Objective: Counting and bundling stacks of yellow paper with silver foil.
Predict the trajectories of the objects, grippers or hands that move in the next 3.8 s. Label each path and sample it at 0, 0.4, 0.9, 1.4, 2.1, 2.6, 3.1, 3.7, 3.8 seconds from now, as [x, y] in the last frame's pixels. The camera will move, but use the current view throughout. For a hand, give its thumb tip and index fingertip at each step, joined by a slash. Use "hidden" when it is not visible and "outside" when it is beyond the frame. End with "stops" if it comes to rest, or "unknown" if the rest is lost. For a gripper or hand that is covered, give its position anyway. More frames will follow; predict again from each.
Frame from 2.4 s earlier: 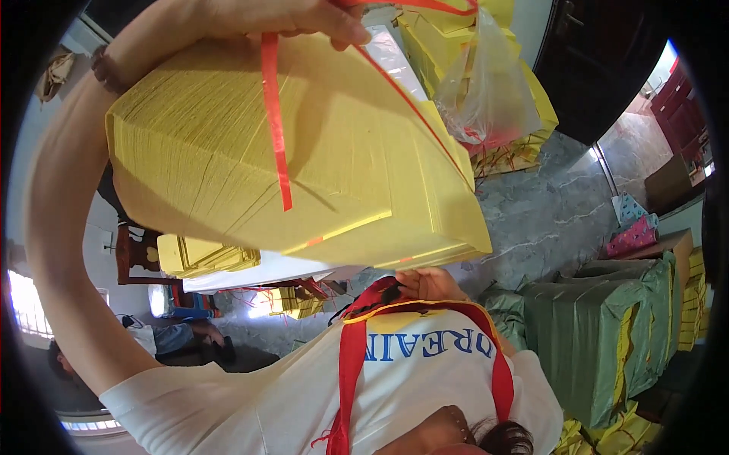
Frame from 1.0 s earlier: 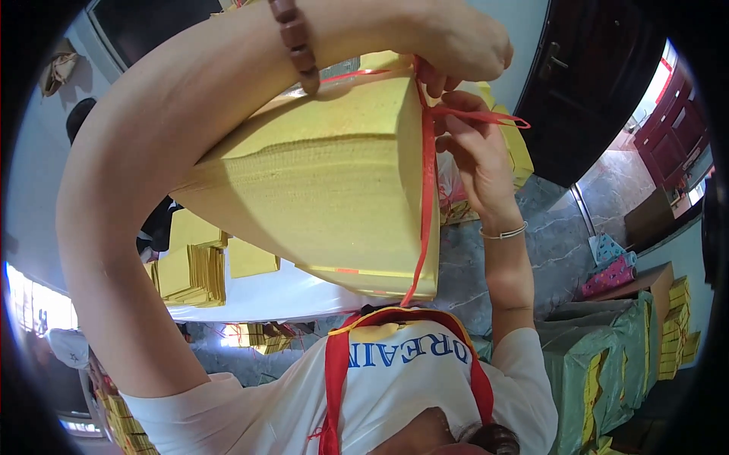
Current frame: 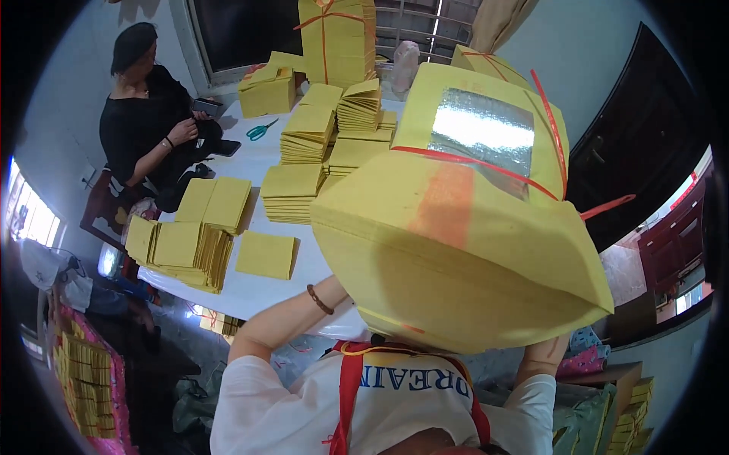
tall stack of yellow paper: [456, 250] [493, 253] [516, 267] [518, 248] [476, 121] [449, 121] [428, 131] [443, 111] [458, 102]
short stack of yellow paper with silver foil: [473, 159] [520, 158] [606, 201] [604, 167] [506, 33] [465, 56] [443, 55] [435, 45] [445, 47]
long red plastic string: [558, 182] [584, 177] [527, 213] [528, 195] [569, 85] [523, 81] [514, 61] [478, 58] [472, 56]
left hand: [417, 196]/[427, 194] [382, 294]/[397, 303] [391, 296]/[399, 303] [390, 291]/[407, 301] [396, 168]/[421, 172] [380, 155]/[396, 159] [382, 163]/[392, 168] [469, 46]/[466, 21] [505, 36]/[503, 29]
right hand: [540, 205]/[527, 204] [498, 220]/[486, 221] [466, 243]/[456, 245] [461, 179]/[453, 184] [446, 110]/[439, 116] [478, 86]/[470, 88] unknown

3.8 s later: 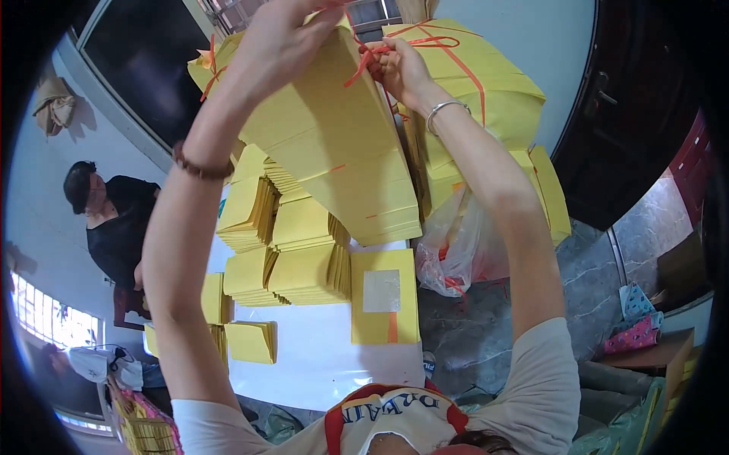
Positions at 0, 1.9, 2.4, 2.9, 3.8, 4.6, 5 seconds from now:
tall stack of yellow paper: [347, 154] [356, 171] stops
short stack of yellow paper with silver foil: [308, 74] hidden [327, 94] stops
long red plastic string: [374, 51] [398, 89] [386, 43] [381, 45] [423, 70] [429, 99] [370, 180]
right hand: [386, 38]/[359, 48] [390, 48]/[374, 56] [393, 51]/[375, 49] [389, 39]/[386, 44] [400, 72]/[396, 64] [444, 141]/[417, 121] [371, 254]/[369, 246]

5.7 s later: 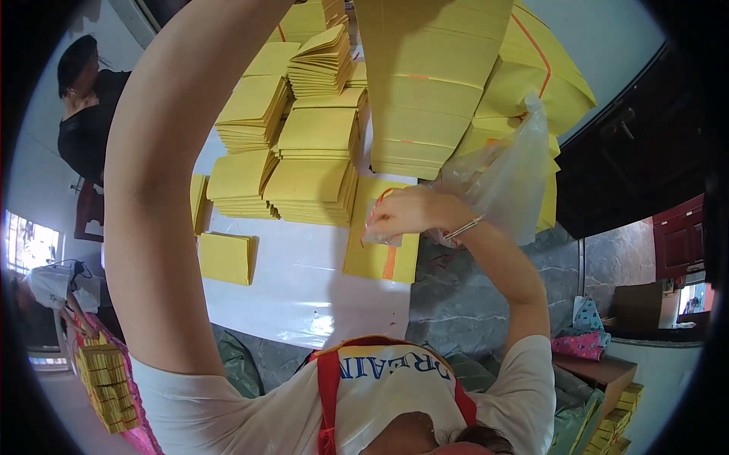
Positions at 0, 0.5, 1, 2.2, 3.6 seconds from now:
long red plastic string: [382, 199] [372, 238] stops
right hand: [374, 228]/[383, 224] [420, 83]/[494, 104] [412, 80]/[486, 102] [423, 78]/[494, 92] [429, 72]/[491, 83]

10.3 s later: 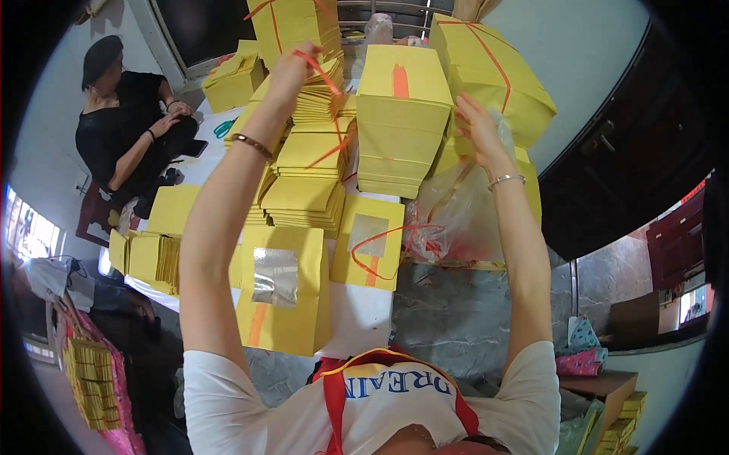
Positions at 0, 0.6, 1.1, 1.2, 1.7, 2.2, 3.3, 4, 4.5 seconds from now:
long red plastic string: [325, 80] [358, 104] [371, 85] [368, 86] [360, 91] [382, 90] [354, 84] [449, 24] [421, 33]
left hand: [309, 43]/[323, 51] [351, 72]/[363, 84] [338, 54]/[359, 63] [335, 55]/[354, 63] [331, 53]/[343, 70] outside outside [458, 8]/[459, 16] [411, 26]/[410, 29]
right hand: [460, 100]/[457, 97] [439, 74]/[437, 70] [429, 60]/[429, 55] [428, 69]/[428, 65] [437, 101]/[431, 89] [463, 154]/[460, 139] [480, 145]/[474, 149] [408, 41]/[419, 49] [421, 25]/[413, 28]

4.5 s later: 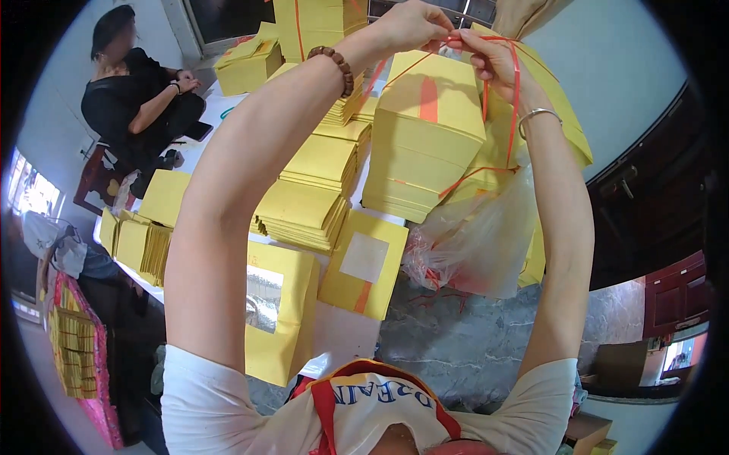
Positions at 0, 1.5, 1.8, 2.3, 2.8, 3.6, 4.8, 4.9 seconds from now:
long red plastic string: [456, 41] [430, 88] [418, 87] [435, 76] [430, 72] [435, 75] [435, 95] [435, 95]
left hand: [447, 32]/[446, 35] [373, 70]/[369, 70] [376, 63]/[370, 61] [443, 21]/[429, 29] [407, 67]/[410, 68] [432, 65]/[433, 72] [248, 140]/[261, 144] [220, 184]/[235, 186]
right hand: [459, 33]/[449, 35] [486, 96]/[496, 99] [458, 55]/[434, 62] [417, 83]/[413, 84] [440, 66]/[437, 71] [437, 65]/[439, 57] [491, 203]/[519, 177] [415, 240]/[438, 210]

